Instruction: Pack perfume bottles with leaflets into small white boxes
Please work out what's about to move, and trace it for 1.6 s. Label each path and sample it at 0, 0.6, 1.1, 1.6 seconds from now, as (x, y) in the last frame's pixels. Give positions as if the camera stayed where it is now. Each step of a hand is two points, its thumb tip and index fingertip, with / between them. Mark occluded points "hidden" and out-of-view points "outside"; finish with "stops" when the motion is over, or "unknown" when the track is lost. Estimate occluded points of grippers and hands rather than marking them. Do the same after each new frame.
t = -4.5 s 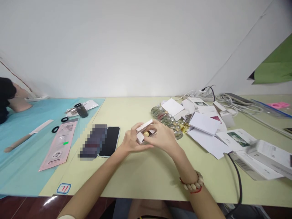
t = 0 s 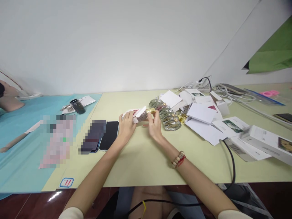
small white perfume box: (135, 115) (127, 109) (127, 117) (122, 112)
left hand: (135, 121)/(138, 113) (128, 115)/(122, 104) (141, 125)/(141, 120) (136, 120)/(139, 114)

